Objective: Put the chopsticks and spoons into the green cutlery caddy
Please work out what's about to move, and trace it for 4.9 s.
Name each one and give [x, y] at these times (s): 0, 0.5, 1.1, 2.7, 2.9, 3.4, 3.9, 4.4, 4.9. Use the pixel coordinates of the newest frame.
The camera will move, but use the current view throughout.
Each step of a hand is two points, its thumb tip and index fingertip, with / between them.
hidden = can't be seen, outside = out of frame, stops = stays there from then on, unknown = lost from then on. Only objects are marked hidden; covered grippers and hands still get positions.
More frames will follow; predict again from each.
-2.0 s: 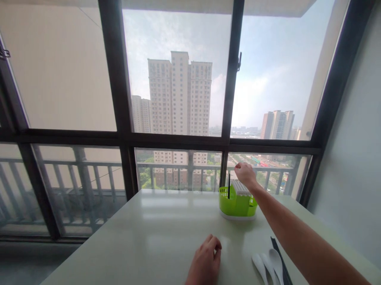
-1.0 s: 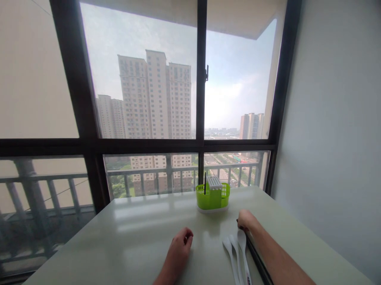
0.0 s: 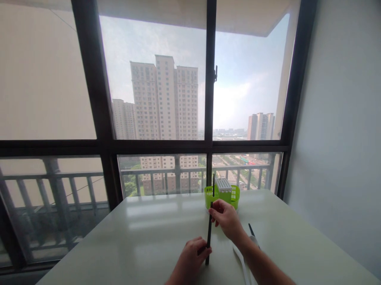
pair of black chopsticks: [210, 233] [214, 185] [211, 188] [213, 186] stops
pair of black chopsticks: [252, 233] [252, 233] hidden [276, 259] [275, 236] [212, 227] [207, 234] [207, 234] [211, 220]
left hand: [209, 250]/[210, 256] [205, 240]/[207, 236] [204, 244]/[207, 249] [204, 238]/[203, 245] [205, 238]/[204, 246] [211, 249]/[212, 244] [209, 252]/[210, 256] [209, 254]/[210, 255] [207, 249]/[209, 245]
right hand: [209, 208]/[212, 212] [217, 167]/[218, 169] [211, 176]/[211, 177] [255, 227]/[254, 223] [257, 212]/[256, 210] [213, 211]/[216, 212] [208, 216]/[207, 215] [205, 218]/[206, 220] [212, 196]/[213, 199]

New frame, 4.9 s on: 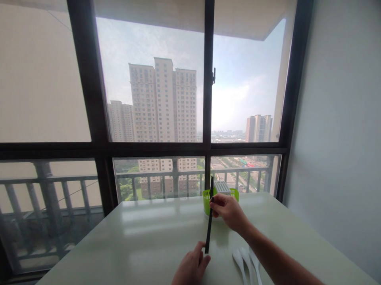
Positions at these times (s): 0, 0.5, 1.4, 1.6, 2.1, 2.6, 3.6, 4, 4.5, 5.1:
pair of black chopsticks: [210, 226] [211, 188] [211, 192] [210, 192] [212, 189] stops
white plastic spoon: [255, 264] [255, 264] [255, 264] [255, 264] [255, 264] [257, 262] [212, 196] stops
left hand: [206, 257]/[208, 252] [206, 256]/[209, 255] [206, 258]/[209, 256] [206, 257]/[209, 256] [205, 252]/[207, 254] stops
right hand: [210, 201]/[212, 204] [212, 171]/[211, 173] [209, 179]/[211, 181] [210, 178]/[211, 178] [228, 181]/[226, 184] [254, 245]/[252, 243] [216, 193]/[214, 195] [217, 193]/[215, 194] [215, 197]/[213, 198] [231, 219]/[230, 219]

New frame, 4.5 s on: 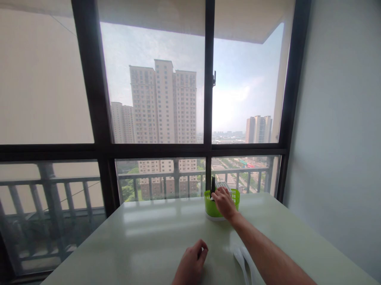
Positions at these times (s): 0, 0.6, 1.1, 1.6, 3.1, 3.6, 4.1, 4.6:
white plastic spoon: [248, 260] [248, 260] [248, 260] hidden [214, 197] stops
white plastic spoon: [240, 260] [240, 260] [240, 260] [240, 260] [240, 260] [244, 268] [213, 189] [213, 197]
right hand: [216, 197]/[214, 199] [232, 219]/[231, 219] [240, 255]/[239, 246] unknown

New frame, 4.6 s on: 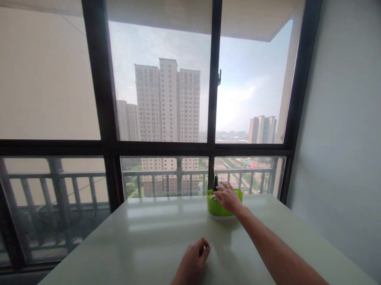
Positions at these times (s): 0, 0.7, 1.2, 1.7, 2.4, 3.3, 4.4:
green cutlery caddy: [223, 204] [223, 204] [223, 204] [223, 202] [267, 198] [273, 197] [273, 197]
left hand: [208, 249]/[209, 254] [207, 246]/[206, 251] [207, 244]/[204, 250] [206, 246]/[203, 252] [207, 245]/[204, 252] [217, 273]/[218, 241] [216, 269]/[217, 242]
right hand: [217, 196]/[213, 195] [252, 223]/[245, 223] [233, 207]/[238, 194] [222, 191]/[228, 184] [268, 187]/[273, 182] [210, 268]/[206, 254] [211, 265]/[208, 255]

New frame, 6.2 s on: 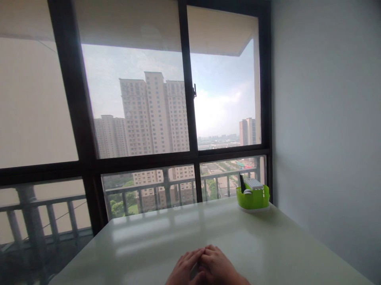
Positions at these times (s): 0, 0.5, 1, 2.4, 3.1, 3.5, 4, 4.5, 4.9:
green cutlery caddy: [253, 196] [253, 196] [253, 196] [253, 196] [253, 197] [251, 198] [221, 216] [198, 233] [199, 235]
left hand: [204, 276]/[205, 251] [203, 277]/[204, 251] [203, 276]/[205, 251] [203, 276]/[204, 250] [203, 274]/[206, 260] [203, 275]/[206, 260] [195, 261]/[191, 238] [184, 249]/[174, 231] [186, 244]/[178, 226]
right hand: [201, 271]/[197, 266] [202, 271]/[197, 266] [201, 271]/[197, 266] [214, 237]/[209, 236] [253, 186]/[258, 182] [250, 188]/[256, 184] [220, 205]/[224, 199] [192, 230]/[199, 217] [226, 222]/[224, 219]

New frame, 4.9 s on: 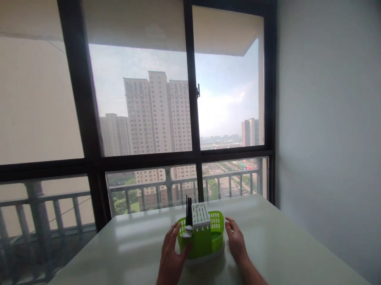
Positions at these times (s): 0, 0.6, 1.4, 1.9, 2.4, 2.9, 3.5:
white plastic spoon: [188, 233] [187, 232] [141, 241] [85, 268] [81, 274] [77, 281] [77, 281]
white plastic spoon: [188, 230] [187, 231] [142, 240] [86, 270] [82, 276] [77, 284] [77, 284]
white plastic spoon: [189, 228] [187, 229] [143, 239] [84, 265] [81, 270] [76, 277] [76, 277]
left hand: [188, 242]/[180, 224] [192, 237]/[192, 231] [144, 215]/[142, 220] [91, 269]/[88, 265] unknown
right hand: [228, 222]/[225, 219] [219, 227]/[218, 219] stops

